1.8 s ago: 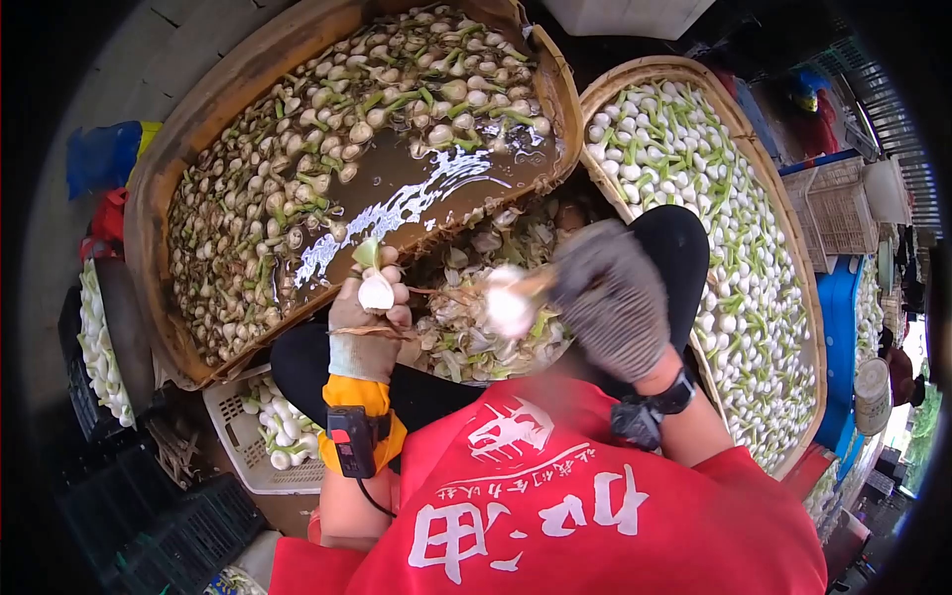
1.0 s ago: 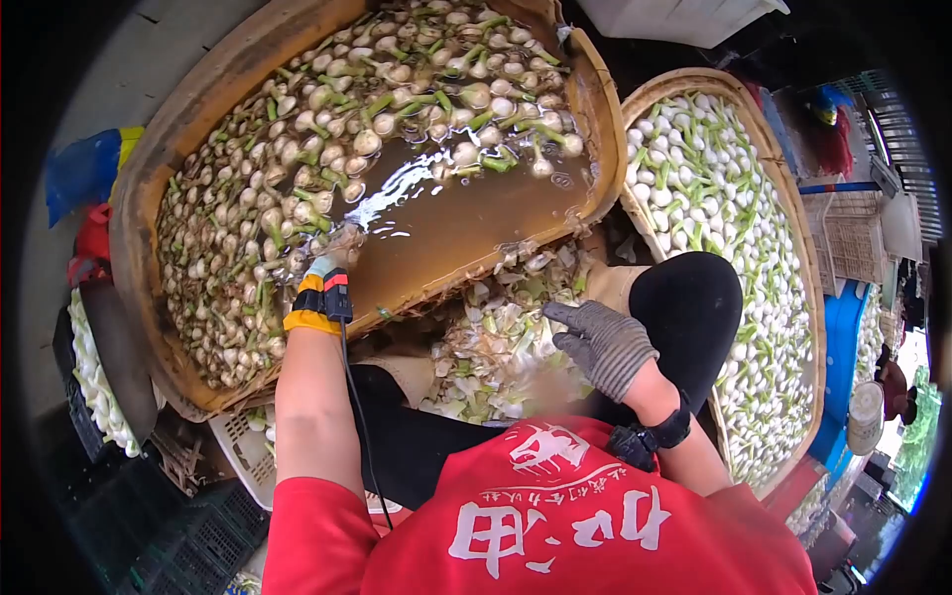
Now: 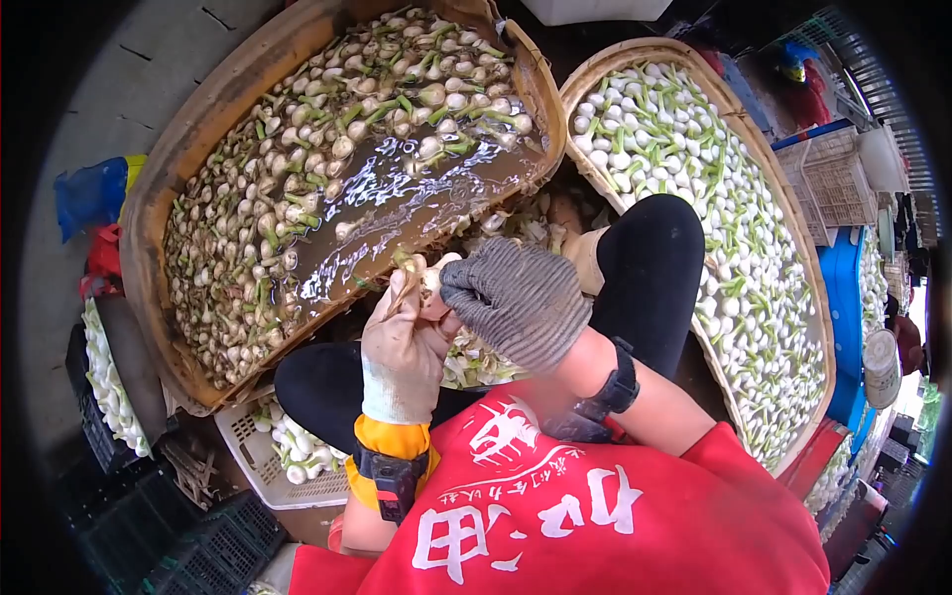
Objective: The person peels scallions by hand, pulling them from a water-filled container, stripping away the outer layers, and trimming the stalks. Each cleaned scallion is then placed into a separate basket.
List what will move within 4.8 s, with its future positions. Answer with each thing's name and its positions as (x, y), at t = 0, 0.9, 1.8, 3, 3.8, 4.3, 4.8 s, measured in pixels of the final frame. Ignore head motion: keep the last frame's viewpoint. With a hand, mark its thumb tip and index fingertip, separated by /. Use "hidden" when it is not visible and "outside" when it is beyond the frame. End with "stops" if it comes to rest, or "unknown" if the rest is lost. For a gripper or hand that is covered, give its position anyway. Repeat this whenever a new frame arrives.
white scallion bulb with green stalk: (430, 278) (450, 364) hidden hidden hidden hidden hidden
white scallion bulb with green stalk: hidden hidden hidden (439, 284) (437, 361) (447, 368) (451, 335)
left hand: (403, 287)/(420, 265) (430, 340)/(481, 323) (379, 224)/(390, 213) (399, 265)/(432, 287) (390, 334)/(468, 339) (426, 348)/(472, 363) (443, 361)/(459, 333)
right hand: (459, 299)/(460, 285) (469, 316)/(475, 298) (522, 279)/(513, 263) (460, 288)/(454, 266) (497, 169)/(510, 158) (465, 338)/(435, 317) (429, 352)/(459, 310)

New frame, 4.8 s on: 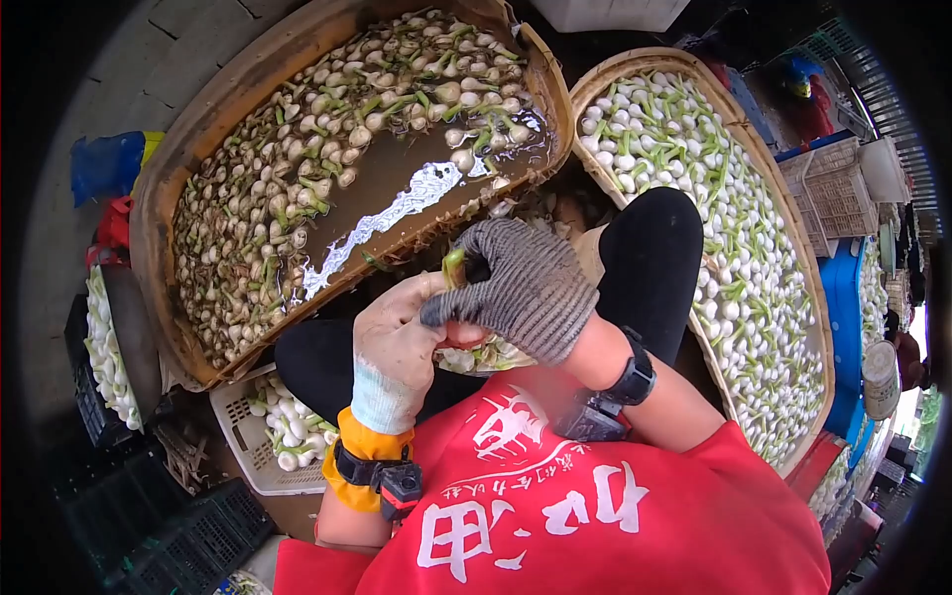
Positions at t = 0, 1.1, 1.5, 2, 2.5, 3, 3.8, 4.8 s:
white scallion bulb with green stalk: hidden (470, 143) (481, 158) (447, 186) (455, 253) (430, 278) (460, 331) (297, 278)
left hand: (449, 315)/(466, 290) (449, 180)/(448, 176) (485, 162)/(477, 166) (401, 179)/(467, 178) (419, 223)/(467, 232) (414, 274)/(453, 257) (443, 301)/(462, 289) (280, 273)/(292, 266)
right hand: (436, 303)/(467, 268) (521, 217)/(527, 200) (512, 243)/(514, 234) (486, 216)/(477, 191) (480, 258)/(488, 251) (463, 280)/(471, 274) (443, 297)/(479, 270) (440, 298)/(445, 275)

